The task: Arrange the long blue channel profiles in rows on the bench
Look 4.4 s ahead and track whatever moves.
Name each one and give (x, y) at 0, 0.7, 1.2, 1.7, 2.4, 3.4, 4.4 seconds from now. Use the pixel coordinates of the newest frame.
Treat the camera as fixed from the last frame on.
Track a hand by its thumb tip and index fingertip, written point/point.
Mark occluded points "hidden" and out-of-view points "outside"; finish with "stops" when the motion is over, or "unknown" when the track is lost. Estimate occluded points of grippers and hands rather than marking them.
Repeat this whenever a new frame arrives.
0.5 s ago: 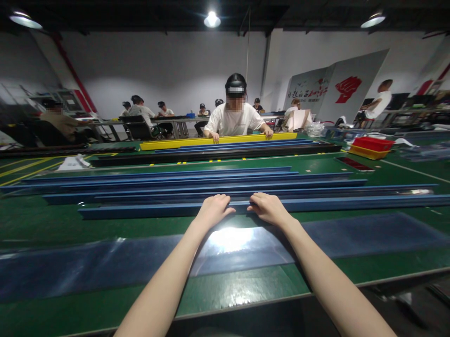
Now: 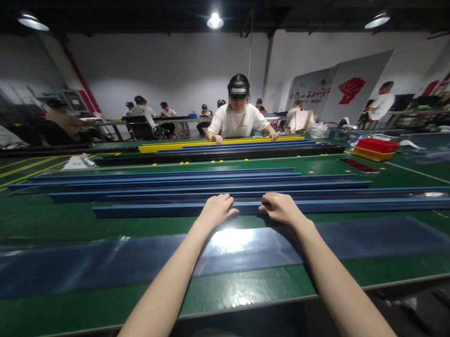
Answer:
long blue channel profile: (257, 204) (251, 204) (247, 204) (296, 203) (291, 203) stops
right hand: (262, 207)/(266, 209) (254, 207)/(259, 206) (250, 208)/(256, 207) (259, 207)/(265, 207) (248, 209)/(252, 206) stops

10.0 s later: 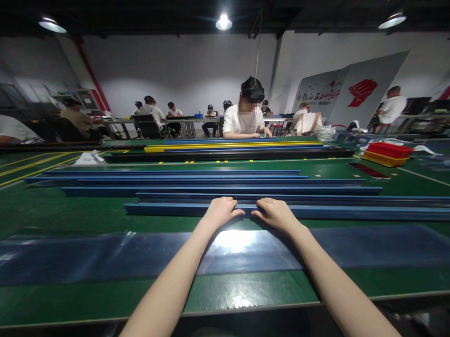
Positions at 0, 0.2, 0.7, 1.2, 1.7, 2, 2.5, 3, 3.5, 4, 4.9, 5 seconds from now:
long blue channel profile: (299, 208) (300, 207) (308, 208) stops
right hand: (254, 211)/(259, 212) (253, 211)/(261, 212) (266, 210)/(273, 212) (263, 211)/(268, 212) (251, 211)/(254, 213) (253, 210)/(256, 213) (259, 210)/(264, 214) (257, 211)/(256, 209) stops

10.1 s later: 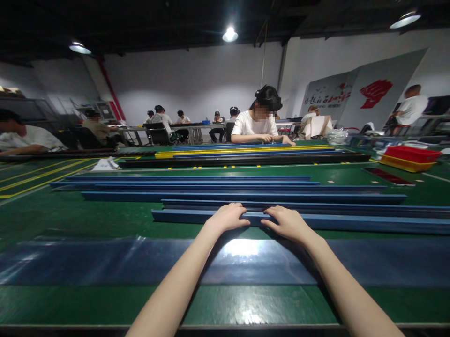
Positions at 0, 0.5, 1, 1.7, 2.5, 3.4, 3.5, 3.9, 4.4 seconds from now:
long blue channel profile: (319, 217) (314, 216) (310, 216) (305, 218) (303, 220) (304, 221) stops
left hand: (250, 223)/(245, 218) (228, 223)/(224, 216) (218, 219)/(214, 215) (216, 219)/(213, 218) (215, 225)/(208, 221) (213, 228)/(203, 221) (214, 227)/(204, 221) (209, 225)/(201, 221) (210, 225)/(203, 221)
right hand: (264, 220)/(265, 216) (254, 219)/(257, 219) (231, 218)/(238, 221) (229, 219)/(237, 223) (231, 222)/(238, 222) (235, 222)/(240, 226) (237, 222)/(243, 226) (243, 221)/(249, 225) (230, 226)/(235, 224)

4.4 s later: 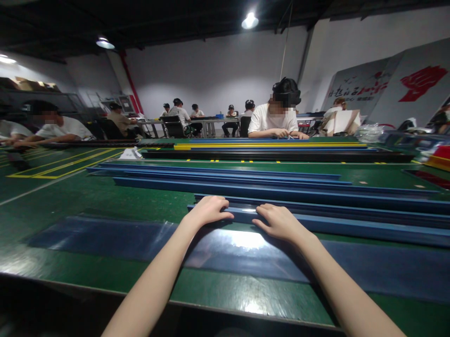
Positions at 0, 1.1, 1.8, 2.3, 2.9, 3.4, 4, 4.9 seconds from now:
left hand: (233, 217)/(225, 212) (234, 217)/(228, 211) (225, 211)/(220, 208) (222, 202)/(219, 206) (212, 197)/(209, 206) (207, 199)/(203, 208) stops

